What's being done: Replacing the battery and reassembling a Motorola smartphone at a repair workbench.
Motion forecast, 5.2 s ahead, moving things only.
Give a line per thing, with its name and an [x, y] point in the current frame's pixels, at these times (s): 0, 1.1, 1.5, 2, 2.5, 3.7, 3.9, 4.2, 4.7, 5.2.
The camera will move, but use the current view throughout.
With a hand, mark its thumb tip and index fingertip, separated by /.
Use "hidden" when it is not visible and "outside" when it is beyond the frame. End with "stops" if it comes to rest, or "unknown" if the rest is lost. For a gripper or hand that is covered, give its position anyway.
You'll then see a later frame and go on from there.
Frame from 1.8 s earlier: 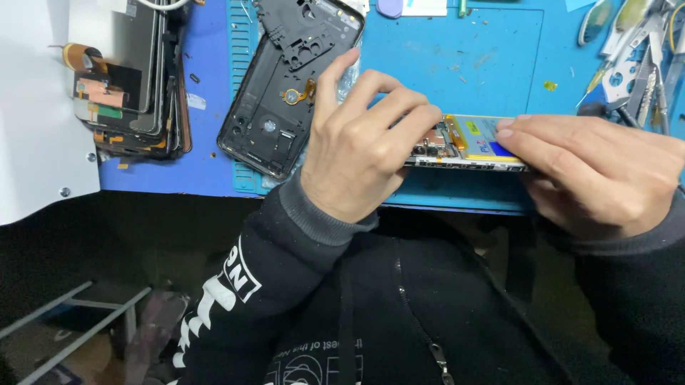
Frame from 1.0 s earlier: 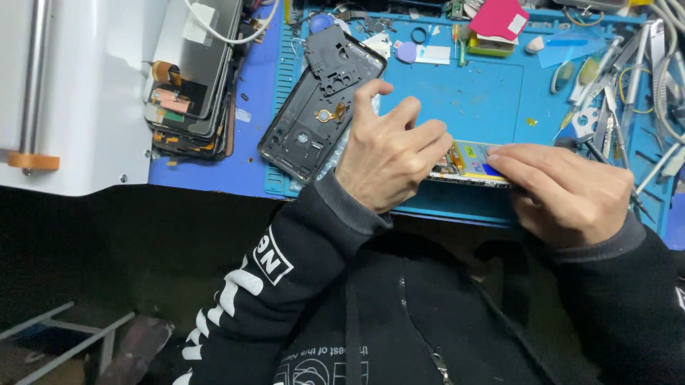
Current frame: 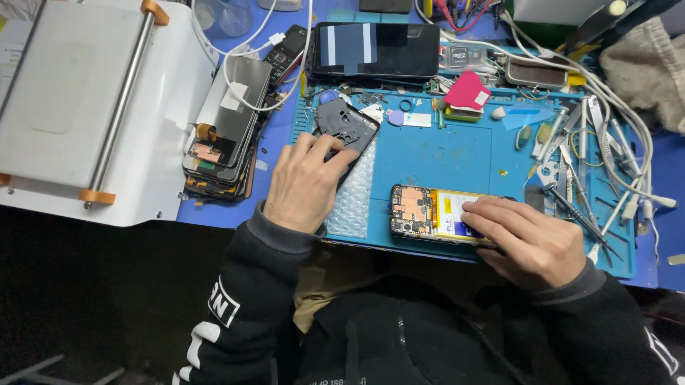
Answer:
Motorola smartphone with exposed battery: [454, 215] [456, 219] [460, 228] stops
round fingerprint sensor with orange flex cable: hidden hidden hidden hidden hidden hidden [428, 266] [446, 233] [446, 228] [435, 231]
left hand: [330, 172]/[353, 153] [375, 199]/[400, 181] [452, 215]/[460, 195] [393, 189]/[396, 174] [329, 182]/[322, 174] [382, 254]/[371, 215] [437, 273]/[437, 232] [448, 242]/[450, 200] [428, 223]/[427, 193] [411, 258]/[418, 242]
right hand: [483, 247]/[467, 211] [481, 253]/[461, 228] [461, 235]/[459, 220] [433, 224]/[427, 213] [419, 223]/[422, 214] [466, 240]/[471, 228] [458, 278]/[455, 258] [467, 257]/[470, 242] [474, 246]/[458, 233] [469, 253]/[446, 236]

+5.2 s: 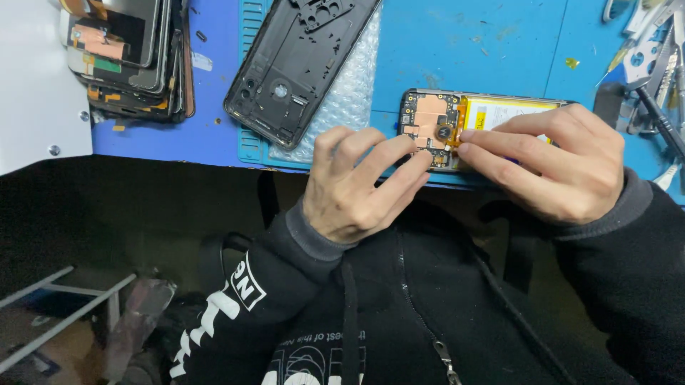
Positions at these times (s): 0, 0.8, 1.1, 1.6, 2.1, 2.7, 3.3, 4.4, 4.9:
Motorola smartphone with exposed battery: [486, 132] [486, 132] [486, 132] [486, 132] [488, 135] [491, 137] [486, 130] [500, 123] [504, 121]
round fingerprint sensor with orange flex cable: [449, 136] [450, 141] [451, 141] [448, 140] [454, 143] [475, 110] stops
left hand: [411, 174]/[424, 154] [424, 177]/[440, 155] [423, 176]/[440, 155] [428, 176]/[441, 164] [418, 178]/[441, 152] [446, 177]/[496, 78] [491, 147]/[532, 117] [418, 159]/[420, 106] [430, 129]/[465, 59]
right hand: [496, 168]/[467, 144] [495, 169]/[467, 148] [492, 170]/[467, 147] [496, 165]/[469, 143] [521, 169]/[534, 117] [508, 185]/[517, 118] [515, 177]/[518, 117] [553, 134]/[523, 101] [559, 133]/[526, 99]

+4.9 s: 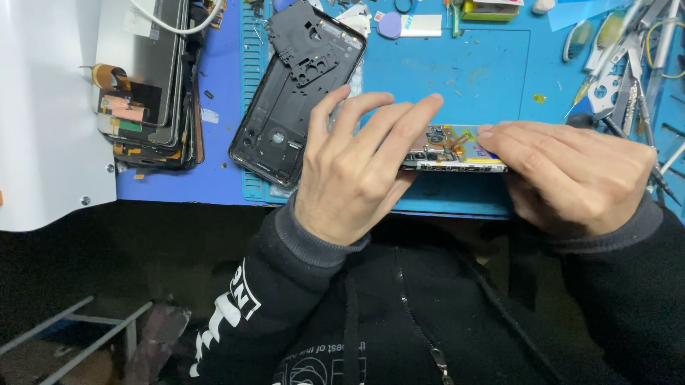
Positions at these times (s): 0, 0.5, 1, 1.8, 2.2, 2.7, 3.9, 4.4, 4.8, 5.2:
Motorola smartphone with exposed battery: [473, 149] [471, 148] [489, 64] [455, 70] [454, 69] [458, 74] [461, 70] [459, 69] [454, 63] [503, 56]
left hand: [412, 158]/[429, 101] [405, 158]/[429, 99] [496, 138]/[465, 45] [487, 95]/[456, 72] [492, 94]/[457, 69] [498, 92]/[461, 70] [500, 89]/[462, 71] [499, 86]/[460, 69] [481, 70]/[447, 64] [488, 100]/[496, 54]
right hand: [521, 157]/[486, 129] [521, 153]/[487, 126] [509, 107]/[535, 70] [534, 80]/[491, 105] [521, 79]/[493, 117] [526, 76]/[497, 116] [530, 71]/[500, 115] [528, 69]/[496, 111] [494, 102]/[482, 73] [538, 88]/[520, 59]

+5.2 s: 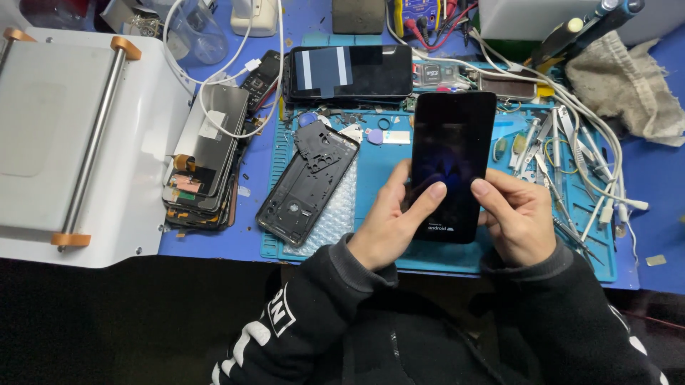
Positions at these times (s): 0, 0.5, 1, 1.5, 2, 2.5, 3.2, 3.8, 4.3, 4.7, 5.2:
Motorola smartphone with exposed battery: [448, 167] [424, 181] [422, 186] [422, 185] [411, 180] stops
left hand: [440, 189]/[443, 165] [412, 179]/[438, 185] [382, 169]/[431, 176] [387, 174]/[434, 202] [370, 163]/[435, 182] [369, 157]/[443, 170] [363, 158]/[438, 166] stops
right hand: [475, 186]/[462, 170] [456, 200]/[439, 187] [454, 202]/[435, 189] [454, 203]/[436, 191] [450, 205]/[443, 205] [448, 205]/[439, 199] [447, 206]/[432, 194] [447, 205]/[434, 192] [443, 206]/[429, 197] stops

